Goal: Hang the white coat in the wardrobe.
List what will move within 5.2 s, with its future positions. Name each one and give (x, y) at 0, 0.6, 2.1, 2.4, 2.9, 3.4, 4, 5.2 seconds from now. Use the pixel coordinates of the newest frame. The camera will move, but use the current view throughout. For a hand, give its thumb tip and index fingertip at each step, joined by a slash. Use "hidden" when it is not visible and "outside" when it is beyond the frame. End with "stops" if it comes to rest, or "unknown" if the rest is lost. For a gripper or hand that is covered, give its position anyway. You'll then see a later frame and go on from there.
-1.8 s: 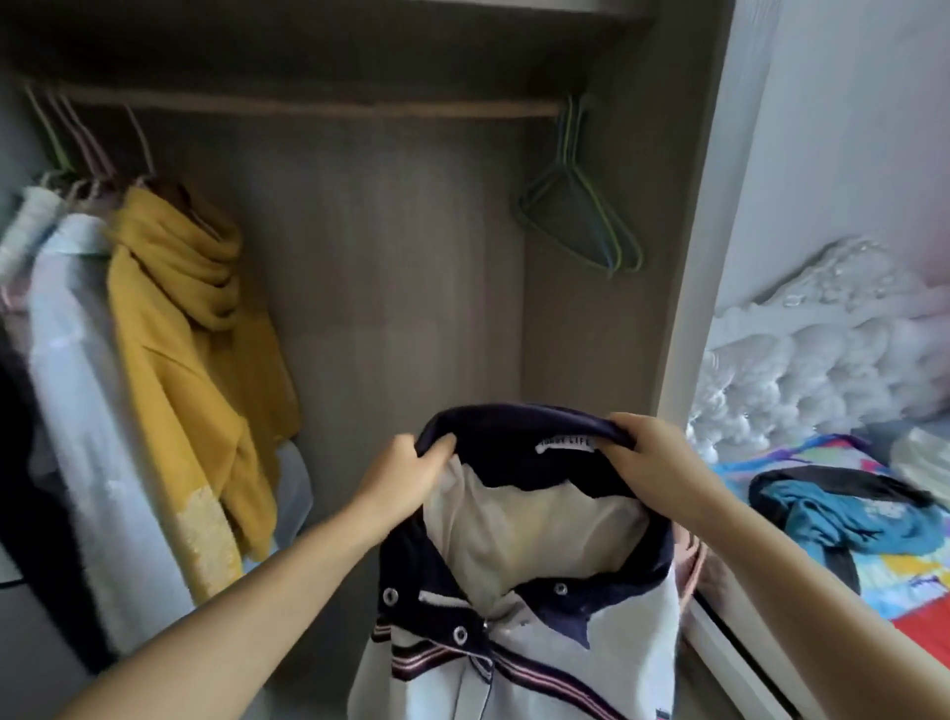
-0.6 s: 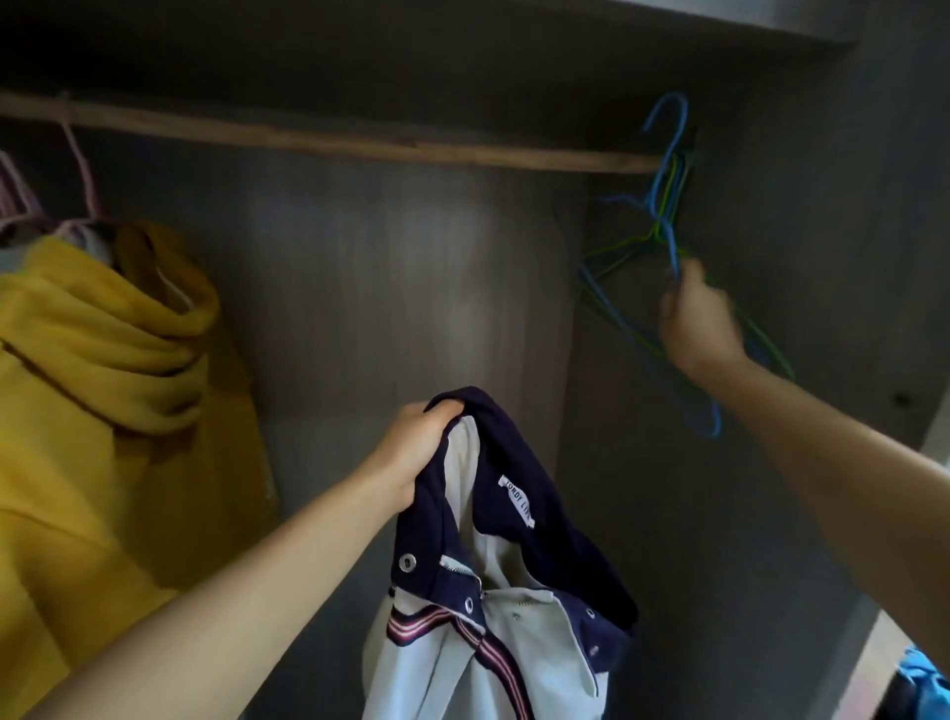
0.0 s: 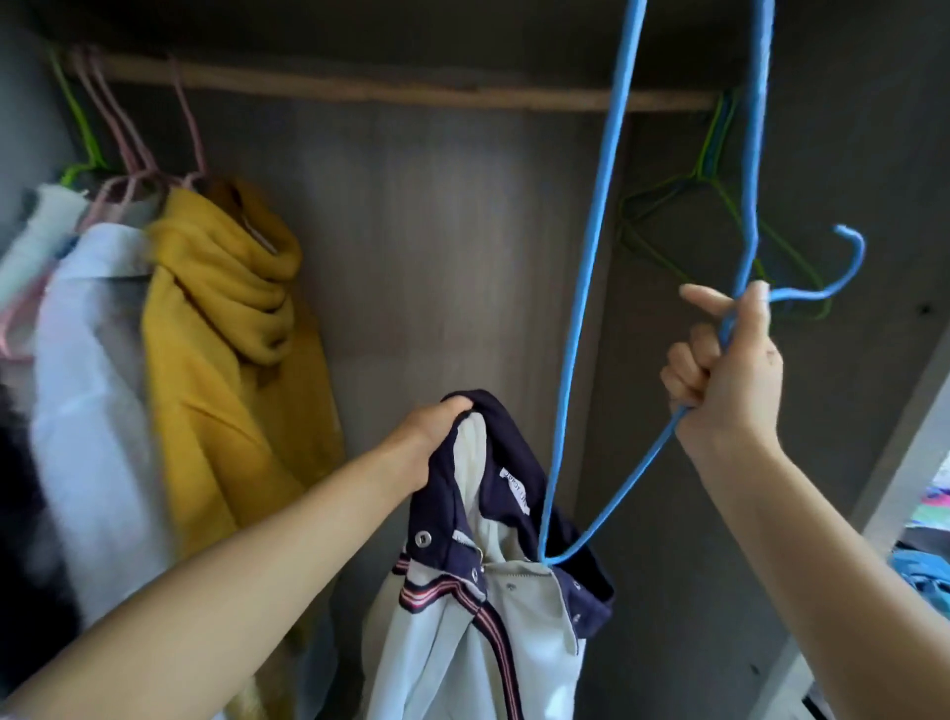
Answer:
white coat with navy collar: (482, 579) (434, 565) (503, 634) (497, 529) (345, 369) (258, 369) (216, 419) hidden
blue hanger: (675, 282) (479, 403) (550, 509) (492, 377) (275, 96) (191, 117) (122, 141) hidden
left hand: (479, 401)/(481, 421) (432, 333)/(433, 360) (485, 450)/(478, 450) (555, 446)/(541, 491) (299, 179)/(299, 198) (203, 223)/(187, 196) (214, 252)/(227, 218) outside
right hand: (749, 284)/(681, 295) (579, 398)/(538, 433) (524, 492)/(527, 501) (476, 366)/(474, 362) (286, 155)/(295, 164) (182, 187)/(207, 209) (286, 221)/(303, 185) unknown

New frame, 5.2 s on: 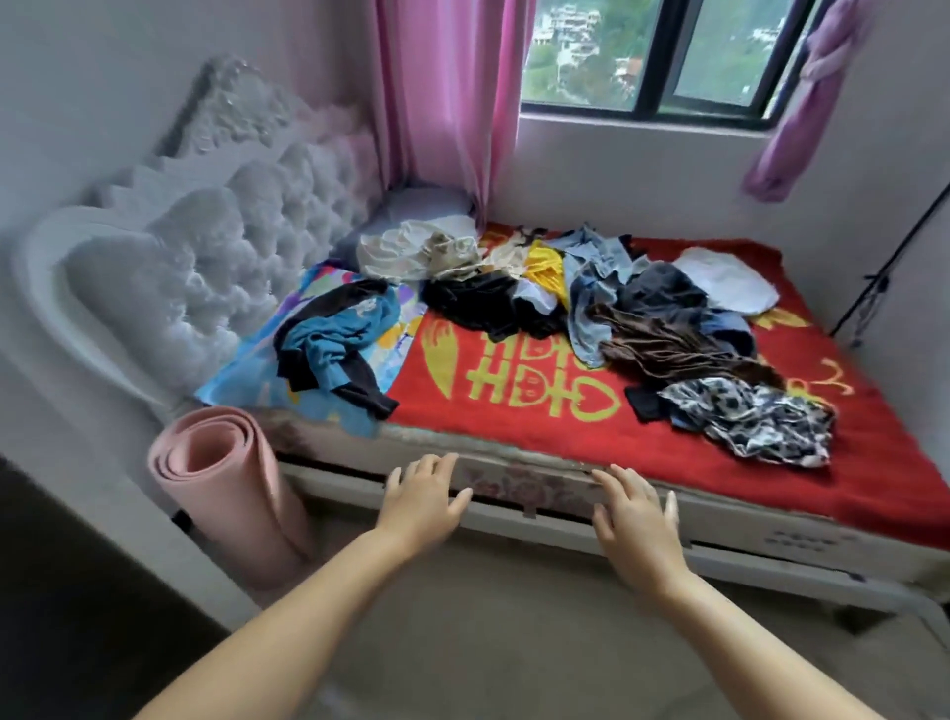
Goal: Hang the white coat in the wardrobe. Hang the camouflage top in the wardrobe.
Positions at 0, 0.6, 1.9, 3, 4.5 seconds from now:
camouflage top: (754, 419) (754, 419) (747, 437) (657, 314) (511, 324)
left hand: (467, 483)/(453, 447) (617, 365)/(611, 347) (734, 426)/(733, 434) (637, 293)/(631, 302) (470, 224)/(471, 228)
right hand: (597, 501)/(593, 466) (727, 426)/(740, 410) (789, 449)/(794, 452) (708, 239)/(709, 230) (504, 219)/(498, 217)

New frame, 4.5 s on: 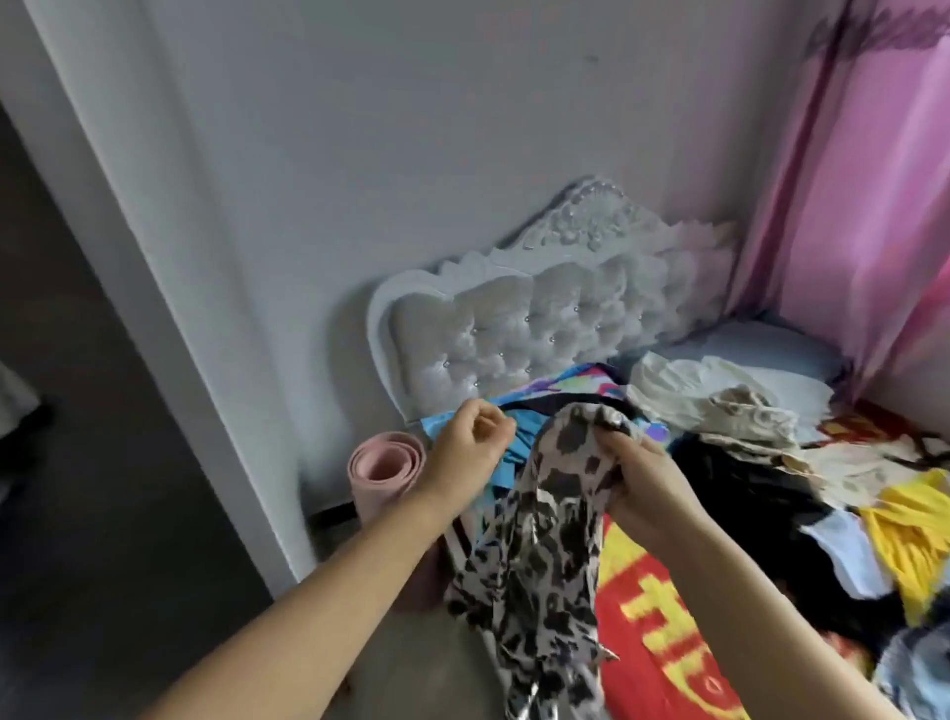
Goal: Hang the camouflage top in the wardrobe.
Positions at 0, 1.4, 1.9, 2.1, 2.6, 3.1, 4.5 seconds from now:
camouflage top: (542, 572) outside outside outside outside outside outside
lime green hanger: hidden (131, 162) (131, 162) (131, 162) (139, 165) (114, 127) outside
left hand: (512, 420)/(510, 426) outside outside outside outside outside outside
right hand: (591, 432)/(574, 427) (15, 358)/(18, 368) outside/(15, 113) (77, 136)/(72, 92) (110, 144)/(118, 106) (97, 108)/(107, 96) outside

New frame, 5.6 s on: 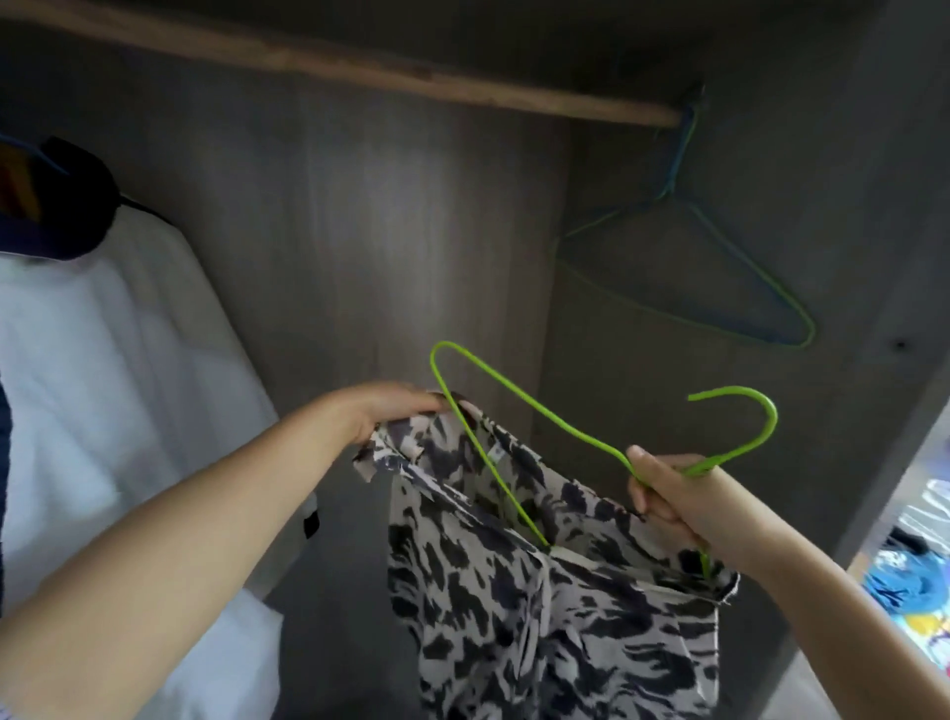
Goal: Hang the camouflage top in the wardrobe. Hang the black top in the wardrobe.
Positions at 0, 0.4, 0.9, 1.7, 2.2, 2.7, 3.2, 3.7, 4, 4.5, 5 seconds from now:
camouflage top: (549, 594) (610, 641) (624, 652) (346, 406) (198, 429) (178, 485) stops
lime green hanger: (594, 475) (655, 519) (643, 488) (252, 133) (69, 128) (50, 145) stops
left hand: (458, 407)/(450, 427) (498, 442)/(495, 457) (551, 458)/(544, 477) (278, 275)/(283, 237) outside (402, 382)/(406, 338) outside outside outside outside/(931, 585) (898, 535)/(887, 525)
right hand: (626, 448)/(640, 508) (628, 501)/(665, 564) (641, 457)/(617, 463) (251, 173)/(245, 197) (11, 160)/(4, 153) (473, 327)/(473, 294) outside outside outside outside outside

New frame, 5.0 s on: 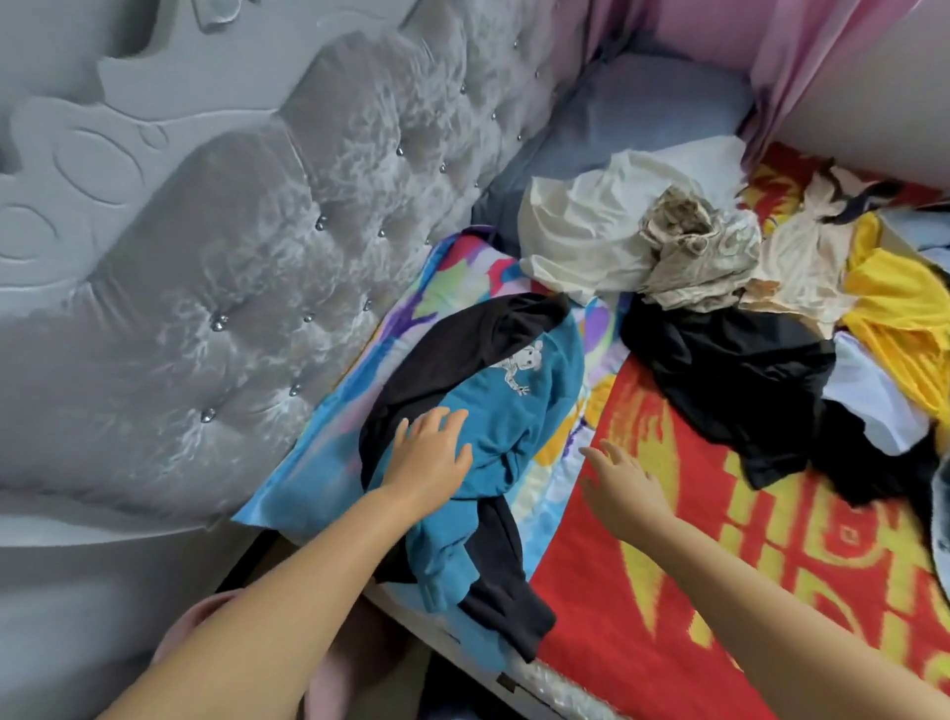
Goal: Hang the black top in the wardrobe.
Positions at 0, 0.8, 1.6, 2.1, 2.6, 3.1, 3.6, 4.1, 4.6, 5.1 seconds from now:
black and teal top: (475, 438) (467, 427) (482, 576) outside hidden hidden hidden hidden hidden hidden
left hand: (466, 438)/(462, 406) (452, 355)/(457, 356) (453, 478)/(438, 509) unknown
right hand: (584, 476)/(580, 447) (552, 379)/(549, 379) (560, 548)/(582, 552) outside unknown

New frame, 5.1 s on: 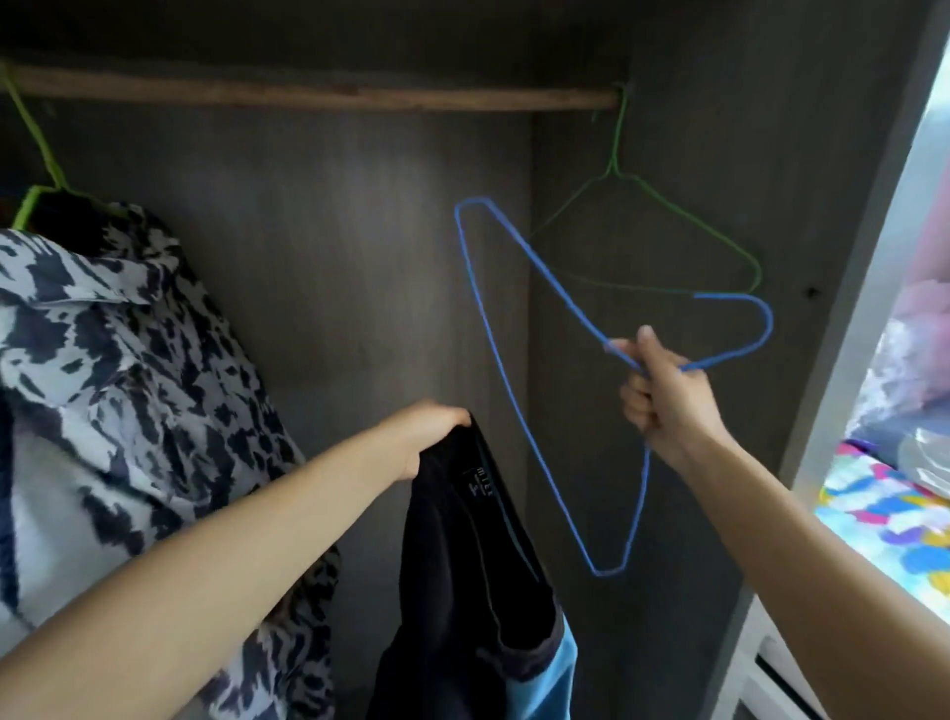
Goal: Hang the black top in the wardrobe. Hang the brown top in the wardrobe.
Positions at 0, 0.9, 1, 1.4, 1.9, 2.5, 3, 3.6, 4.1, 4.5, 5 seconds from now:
black and teal top: (468, 594) outside outside (474, 696) (308, 473) (186, 427) (115, 477) (218, 589) hidden hidden hidden
blue hanger: (572, 379) (680, 635) (654, 588) (550, 490) (266, 215) (55, 144) outside hidden hidden hidden hidden
left hand: (471, 428)/(472, 436) (420, 492)/(405, 511) (436, 500)/(414, 518) (404, 422)/(387, 450) (333, 330)/(333, 321) (73, 306)/(78, 258) (1, 294)/(24, 224) (598, 528)/(609, 476) outside unknown
right hand: (644, 325)/(609, 344) (614, 627)/(603, 673) (598, 574)/(566, 613) (484, 463)/(472, 464) (251, 234)/(256, 230) (67, 235)/(77, 239) (75, 214)/(101, 172) (672, 541)/(660, 475) unknown

